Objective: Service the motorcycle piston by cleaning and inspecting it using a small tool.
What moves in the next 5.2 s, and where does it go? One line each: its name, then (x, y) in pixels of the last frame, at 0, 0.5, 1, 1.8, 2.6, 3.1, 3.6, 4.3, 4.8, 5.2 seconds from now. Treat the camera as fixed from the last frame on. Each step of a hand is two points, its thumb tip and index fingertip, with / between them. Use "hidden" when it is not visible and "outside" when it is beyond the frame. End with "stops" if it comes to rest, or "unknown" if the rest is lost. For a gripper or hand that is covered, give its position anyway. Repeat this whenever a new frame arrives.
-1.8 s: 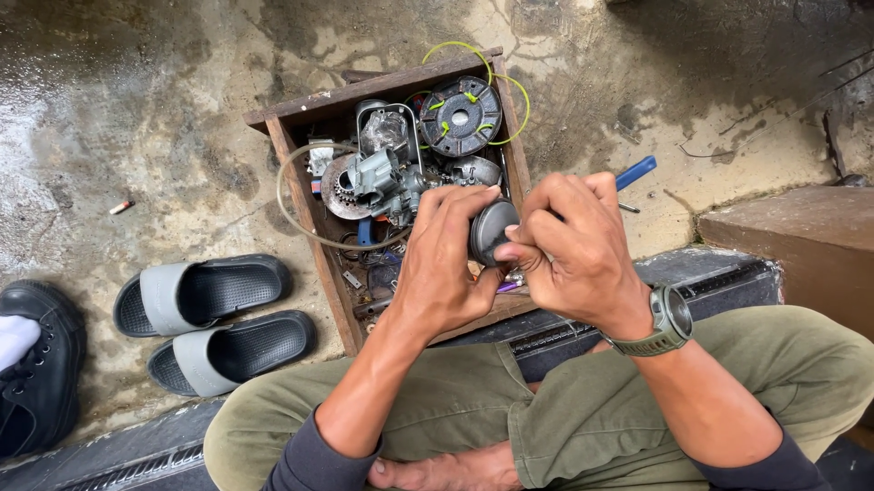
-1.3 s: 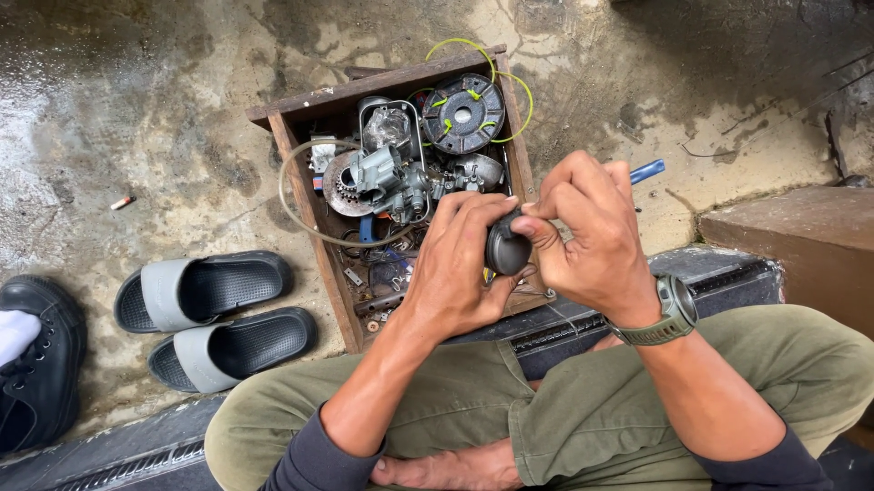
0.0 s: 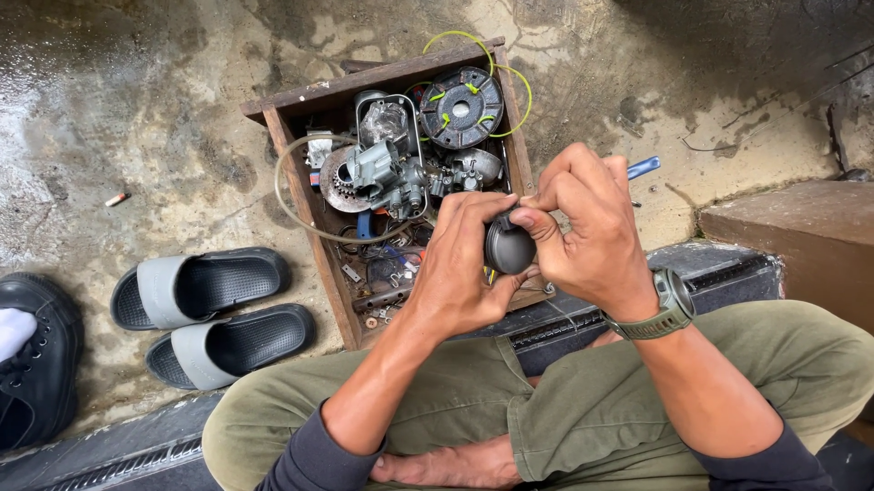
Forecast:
gray metal piston: (509, 244) (488, 227) (481, 219) (506, 244) (444, 210) (421, 208) (424, 202) (475, 230) (500, 252) (488, 239)
blue-handled small brush: (583, 192) (572, 196) (569, 200) (576, 190) (536, 169) (492, 126) (488, 133) (545, 170) (584, 194) (586, 205)
left hand: (532, 267)/(512, 201) (519, 248)/(486, 188) (504, 242)/(476, 179) (533, 267)/(510, 203) (487, 231)/(434, 171) (464, 224)/(410, 165) (463, 220)/(410, 162) (513, 256)/(467, 192) (538, 276)/(501, 212) (528, 265)/(483, 201)
right hand: (508, 210)/(535, 215) (494, 232)/(522, 232) (490, 241)/(521, 236) (505, 215)/(531, 214) (464, 221)/(497, 207) (418, 157)/(449, 159) (427, 160)/(454, 161) (480, 194)/(506, 194) (514, 230)/(542, 230) (511, 242)/(541, 239)

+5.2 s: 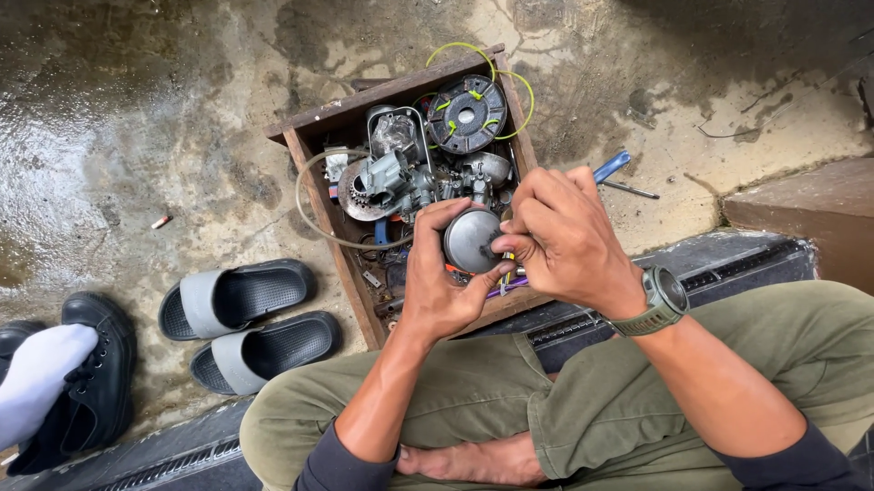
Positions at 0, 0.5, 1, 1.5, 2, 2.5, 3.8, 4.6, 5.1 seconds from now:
gray metal piston: (472, 241) (490, 253) (467, 244) (496, 259) (475, 249) (495, 261) (467, 242) (485, 250) (457, 237)
blue-handled small brush: (559, 203) (557, 196) (553, 201) (556, 198) (551, 200) (554, 202) (540, 220) (550, 222) (539, 225)
left hand: (512, 263)/(465, 206) (525, 276)/(486, 218) (510, 265)/(458, 210) (529, 280)/(489, 223) (515, 262)/(464, 215) (524, 273)/(487, 229) (504, 254)/(454, 209) (509, 260)/(481, 218) (494, 248)/(443, 207)
right hand: (489, 242)/(521, 238) (492, 229)/(523, 228) (488, 232)/(521, 233) (490, 225)/(522, 227) (493, 225)/(524, 231) (481, 229)/(515, 230) (492, 213)/(515, 224) (486, 222)/(511, 222) (487, 216)/(510, 219)

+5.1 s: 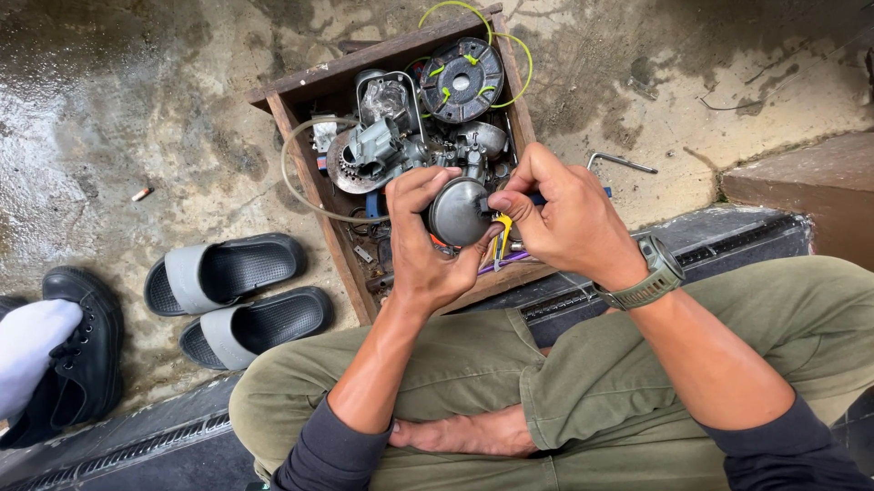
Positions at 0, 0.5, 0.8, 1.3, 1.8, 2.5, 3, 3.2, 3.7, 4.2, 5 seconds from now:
gray metal piston: (459, 211) (482, 225) (459, 213) (482, 224) (468, 214) (474, 216) (465, 218) (470, 217) (466, 219) stops
blue-handled small brush: (546, 199) (552, 198) (547, 200) (553, 205) (550, 203) (548, 208) (542, 207) (551, 209) (541, 215) (556, 200) (540, 217)
left hand: (497, 224)/(444, 179) (507, 234)/(479, 190) (499, 226)/(446, 181) (507, 234)/(479, 190) (502, 228)/(457, 179) (498, 225)/(466, 183) (487, 225)/(453, 191) (490, 226)/(460, 189) (485, 226)/(450, 193) stops
right hand: (491, 189)/(515, 192) (484, 204)/(509, 204) (491, 195)/(516, 200) (483, 214)/(511, 213) (491, 207)/(519, 207) (487, 210)/(517, 212) (483, 215)/(513, 215) (482, 222)/(516, 218) (470, 227)/(505, 225) (488, 207)/(521, 213) (466, 235)/(502, 232)

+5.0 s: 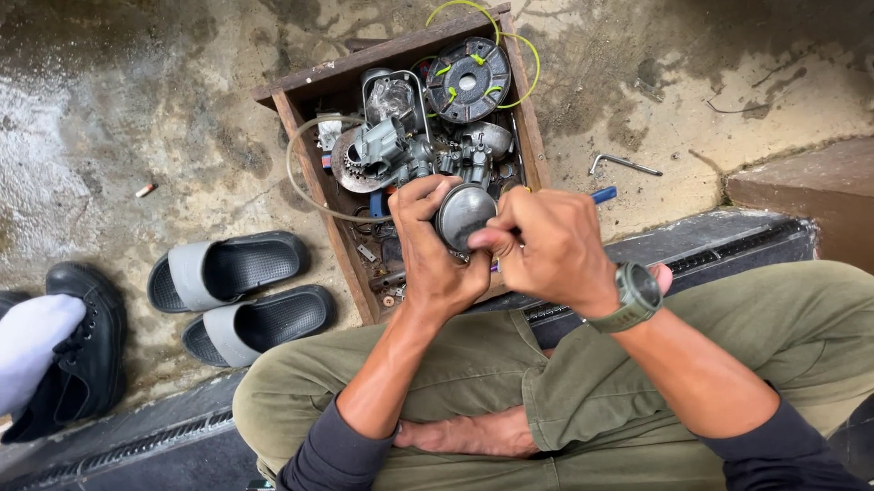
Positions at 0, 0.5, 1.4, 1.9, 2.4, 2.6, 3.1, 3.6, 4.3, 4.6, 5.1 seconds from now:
gray metal piston: (464, 218) (466, 220) (469, 221) (466, 221) (472, 220) (476, 221) (463, 215) (470, 218) (479, 225) stops
blue-handled small brush: (545, 217) (556, 206) (559, 201) (544, 220) (556, 205) (552, 211) (554, 205) (546, 212) (547, 215) (552, 213) (557, 210)
left hand: (483, 225)/(449, 193) (491, 228)/(453, 194) (497, 229)/(455, 192) (487, 233)/(453, 194) (495, 228)/(459, 194) (497, 228)/(464, 196) (486, 224)/(450, 189) (488, 226)/(458, 195) (495, 231)/(469, 199) (499, 231)/(474, 199) (493, 229)/(465, 198)
right hand: (469, 235)/(505, 232) (482, 221)/(519, 221) (491, 206)/(527, 210) (471, 232)/(506, 230) (489, 209)/(525, 213) (481, 214)/(516, 223) (488, 208)/(522, 215) (477, 221)/(515, 222) (481, 221)/(517, 227) (483, 217)/(520, 223) (492, 212)/(526, 218)

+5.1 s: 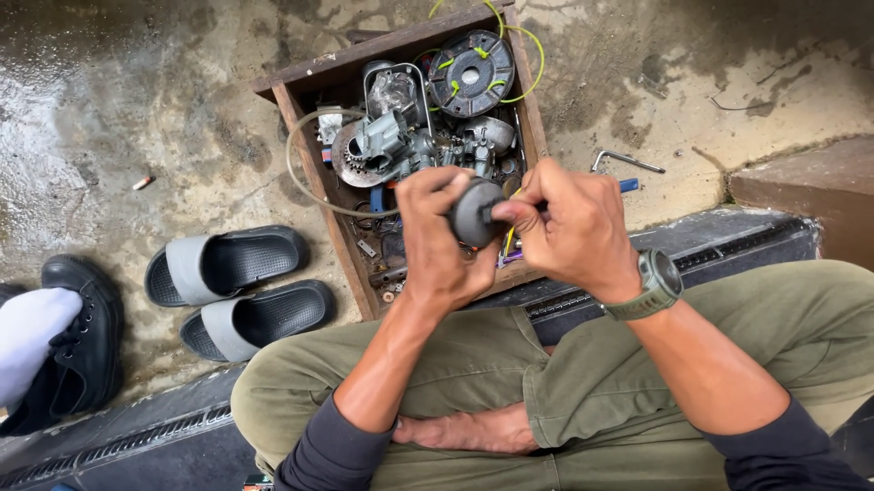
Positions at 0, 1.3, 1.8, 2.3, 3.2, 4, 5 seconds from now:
left hand: (496, 220)/(468, 186) (495, 221)/(465, 185) (502, 226)/(476, 194) (509, 227)/(474, 192) (510, 230)/(480, 193) (515, 233)/(483, 195) (528, 275)/(492, 185)
right hand: (495, 201)/(530, 208) (494, 199)/(528, 207) (486, 201)/(523, 211) (508, 183)/(539, 196) (501, 192)/(535, 199) (498, 189)/(529, 199) (504, 201)/(531, 204)

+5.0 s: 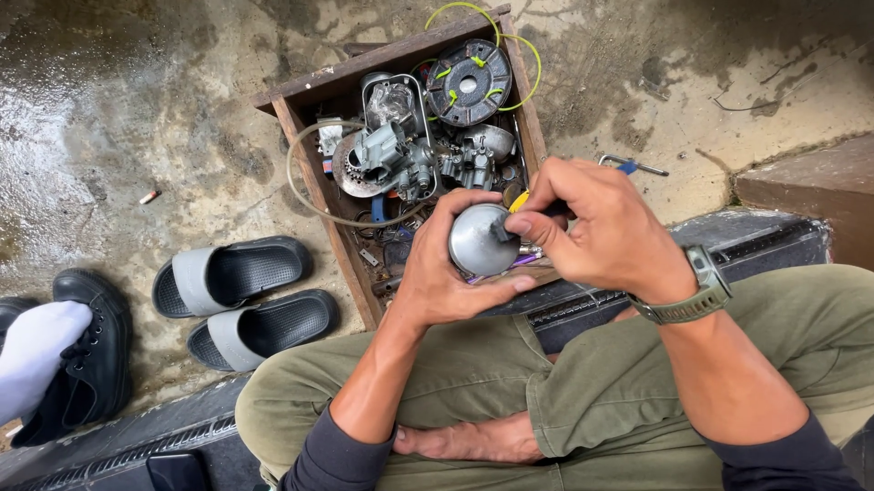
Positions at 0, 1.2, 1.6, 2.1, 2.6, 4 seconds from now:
blue-handled small brush: (565, 198) (567, 190) (568, 190) (572, 188) (565, 194) (528, 243)
left hand: (530, 286)/(492, 196) (521, 262)/(495, 203) (524, 271)/(496, 208) (524, 274)/(499, 211) (521, 267)/(492, 206) (509, 228)/(461, 188)
right hand: (504, 213)/(532, 216) (494, 244)/(537, 232) (497, 241)/(543, 240) (493, 228)/(551, 239) (493, 238)/(541, 234) (512, 240)/(527, 242)

